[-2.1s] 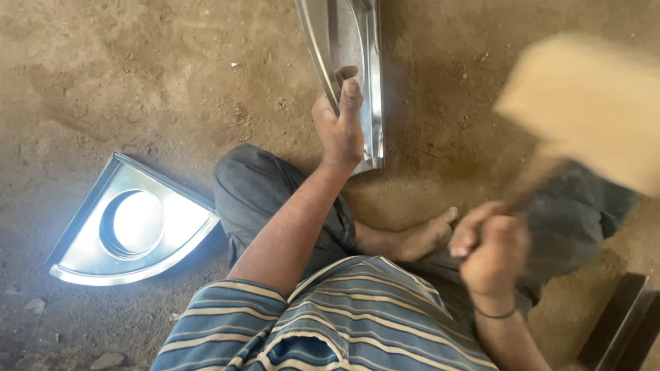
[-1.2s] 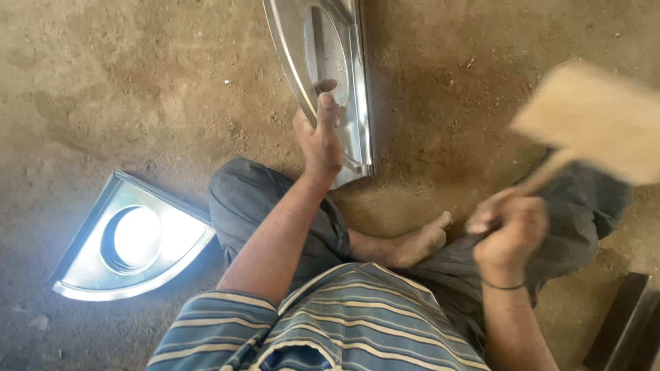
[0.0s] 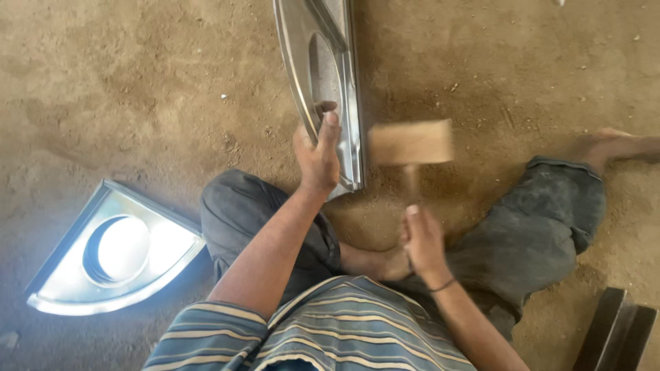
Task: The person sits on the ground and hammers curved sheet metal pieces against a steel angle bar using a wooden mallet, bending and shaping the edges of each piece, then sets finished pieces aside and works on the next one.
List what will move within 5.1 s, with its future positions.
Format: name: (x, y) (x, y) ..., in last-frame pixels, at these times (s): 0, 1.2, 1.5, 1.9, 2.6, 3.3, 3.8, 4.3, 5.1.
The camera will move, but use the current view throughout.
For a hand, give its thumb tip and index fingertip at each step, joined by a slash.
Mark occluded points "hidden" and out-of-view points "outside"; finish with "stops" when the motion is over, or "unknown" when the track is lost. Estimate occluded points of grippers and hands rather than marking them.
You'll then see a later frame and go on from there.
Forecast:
wooden mallet: (410, 146) (409, 150) (414, 156) (648, 197) (488, 142) (657, 68) (516, 81) (626, 144) (507, 120)
quarter-circle sheet metal piece with round hole: (322, 74) (330, 76) (327, 76) (336, 68) (335, 65) (337, 64) (328, 65) (322, 81) (320, 71)
left hand: (330, 116)/(334, 110) (337, 127)/(338, 122) (341, 122)/(340, 120) (358, 119)/(354, 116) (358, 120)/(356, 118) (357, 127)/(357, 118) (343, 131)/(345, 128) (335, 147)/(339, 141) (308, 137)/(326, 130)
right hand: (415, 208)/(406, 227) (430, 204)/(412, 225) (427, 207)/(412, 229) (468, 226)/(455, 222) (427, 229)/(421, 232) (548, 239)/(506, 225) (461, 167)/(450, 185) (559, 165)/(513, 159) (454, 188)/(443, 196)

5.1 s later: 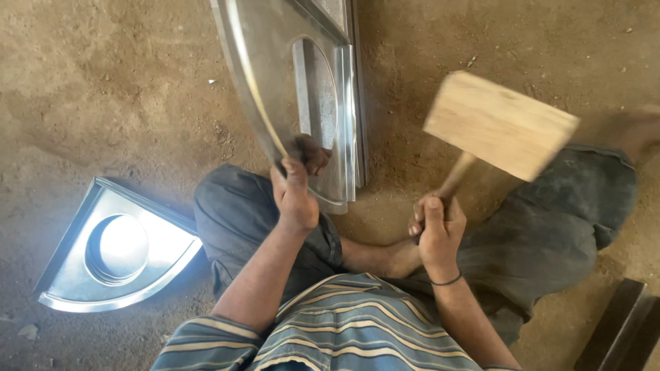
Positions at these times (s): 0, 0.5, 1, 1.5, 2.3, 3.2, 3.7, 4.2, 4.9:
wooden mallet: (497, 129) (614, 158) (546, 132) (430, 131) (393, 169) (494, 136) (454, 110) (426, 103) (402, 92)
quarter-circle sheet metal piece with round hole: (297, 88) (299, 87) (294, 88) (296, 84) (301, 80) (296, 106) (297, 118) (295, 134) (297, 150)
left hand: (285, 159)/(308, 144) (292, 154)/(317, 144) (286, 152)/(308, 143) (292, 142)/(310, 131) (293, 131)/(314, 123) (300, 173)/(315, 166) (306, 193)/(321, 181) (306, 215)/(322, 204) (304, 233)/(319, 218)
right hand: (438, 198)/(429, 203) (566, 194)/(529, 190) (459, 184)/(442, 192) (420, 194)/(405, 210) (421, 218)/(407, 234) (432, 200)/(417, 197) (430, 174)/(413, 192) (414, 159)/(404, 176) (401, 154)/(392, 174)

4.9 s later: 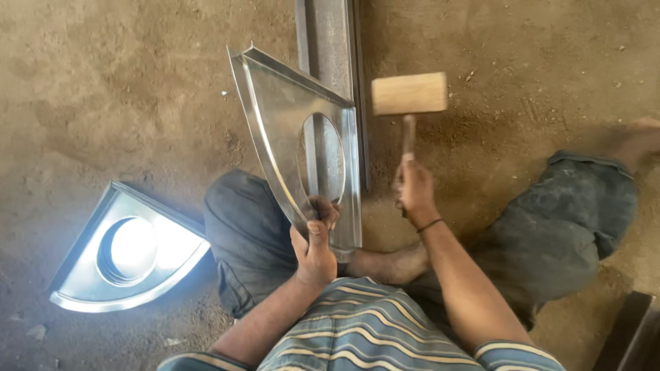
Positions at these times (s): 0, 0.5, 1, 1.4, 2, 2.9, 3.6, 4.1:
wooden mallet: (409, 98) (419, 118) (486, 138) (415, 156) (438, 178) (427, 197) (388, 203) (383, 204)
quarter-circle sheet metal piece with round hole: (306, 147) (301, 153) (305, 143) (307, 135) (319, 133) (320, 142) (300, 134) (301, 131)
left hand: (312, 228)/(327, 217) (312, 233)/(328, 221) (316, 217)/(328, 200) (318, 208)/(327, 188) (327, 187)/(329, 174) (319, 168)/(325, 164) (286, 159)/(278, 155) (291, 157)/(283, 153)
right hand: (408, 158)/(399, 178) (412, 173)/(402, 189) (435, 196)/(416, 213) (404, 208)/(397, 228) (411, 228)/(399, 243) (393, 244)/(387, 257) (376, 241)/(383, 250) (372, 244)/(379, 250)

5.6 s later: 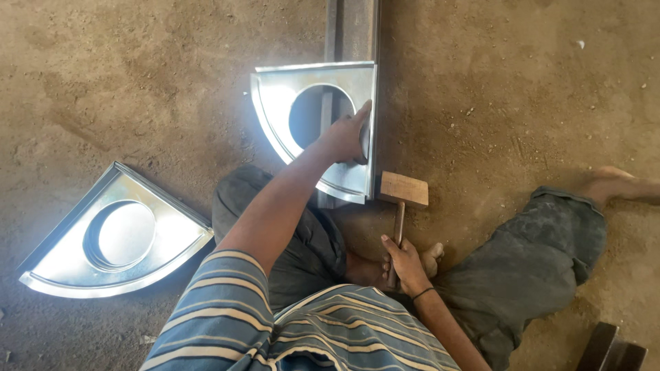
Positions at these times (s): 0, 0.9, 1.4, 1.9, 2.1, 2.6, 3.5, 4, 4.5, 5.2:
wooden mallet: (403, 191) (445, 166) (462, 171) (563, 205) (467, 157) (539, 164) (530, 112) (423, 106) (542, 90) (523, 64)
left hand: (361, 162)/(366, 98) (365, 158)/(368, 93) (364, 161)/(368, 94) (364, 161)/(367, 96) (366, 159)/(370, 95) (367, 164)/(371, 98) stops
right hand: (384, 236)/(389, 245) (430, 240)/(420, 240) (432, 243)/(421, 251) (455, 236)/(440, 238) (436, 225)/(423, 238) (465, 210)/(442, 216) (464, 177)/(440, 190) (445, 156)/(434, 169) (487, 138)/(457, 153) (481, 116)/(451, 132)

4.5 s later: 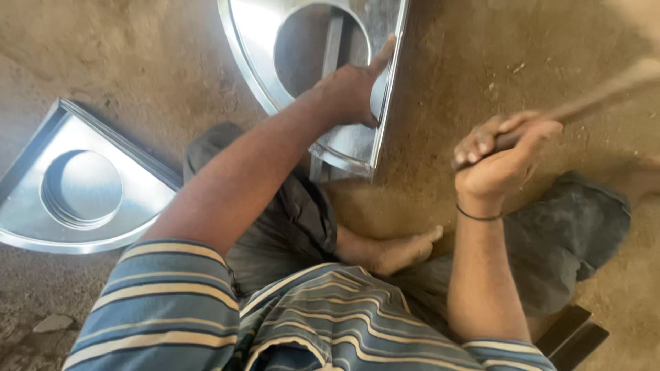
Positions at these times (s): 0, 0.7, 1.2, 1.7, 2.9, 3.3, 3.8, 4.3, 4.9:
wooden mallet: (634, 67) (625, 21) outside (460, 24) (425, 142) (423, 144) (515, 118) (632, 217) (527, 150)
quarter-circle sheet metal piece with round hole: (320, 60) (318, 56) (318, 53) (316, 54) (321, 57) (322, 48) stops
left hand: (378, 126)/(391, 33) (373, 127)/(387, 34) (374, 124)/(388, 29) (372, 121)/(385, 26) (367, 114)/(385, 30) (370, 115)/(392, 23) (377, 106)/(397, 17) (374, 108)/(393, 20) (374, 113)/(390, 19)
right hand: (529, 122)/(483, 132) (531, 94)/(482, 104) (488, 69)/(456, 92) (437, 100)/(423, 128) (443, 204)/(423, 213) (417, 207)/(398, 221) (445, 214)/(429, 234) (477, 252)/(455, 244) (461, 216)/(443, 228)

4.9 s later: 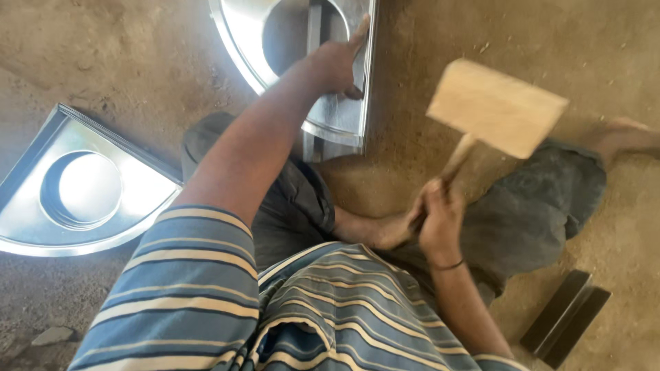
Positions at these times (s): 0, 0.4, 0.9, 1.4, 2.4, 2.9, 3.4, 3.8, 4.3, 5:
wooden mallet: (494, 111) (443, 105) (410, 124) (401, 142) (393, 137) (392, 138) (393, 137) (392, 136) (386, 135) (391, 136)
quarter-circle sheet metal piece with round hole: (304, 43) (301, 43) (300, 45) (308, 18) (296, 43) (297, 44) (286, 20) stops
left hand: (356, 100)/(363, 14) (355, 99)/(363, 13) (351, 100)/(358, 21) (338, 72)/(329, 60) (342, 96)/(350, 29) (342, 97)/(351, 29) (343, 63)/outside (337, 76)/(344, 25) (324, 65)/(344, 20) (337, 69)/(352, 33)
right hand: (444, 180)/(429, 195) (419, 161)/(403, 172) (395, 183)/(389, 191) (377, 183)/(379, 190) (373, 182)/(378, 191) (371, 182)/(377, 193) (372, 182)/(376, 191) (372, 182)/(377, 191) (367, 183)/(373, 190) (364, 179)/(372, 190)

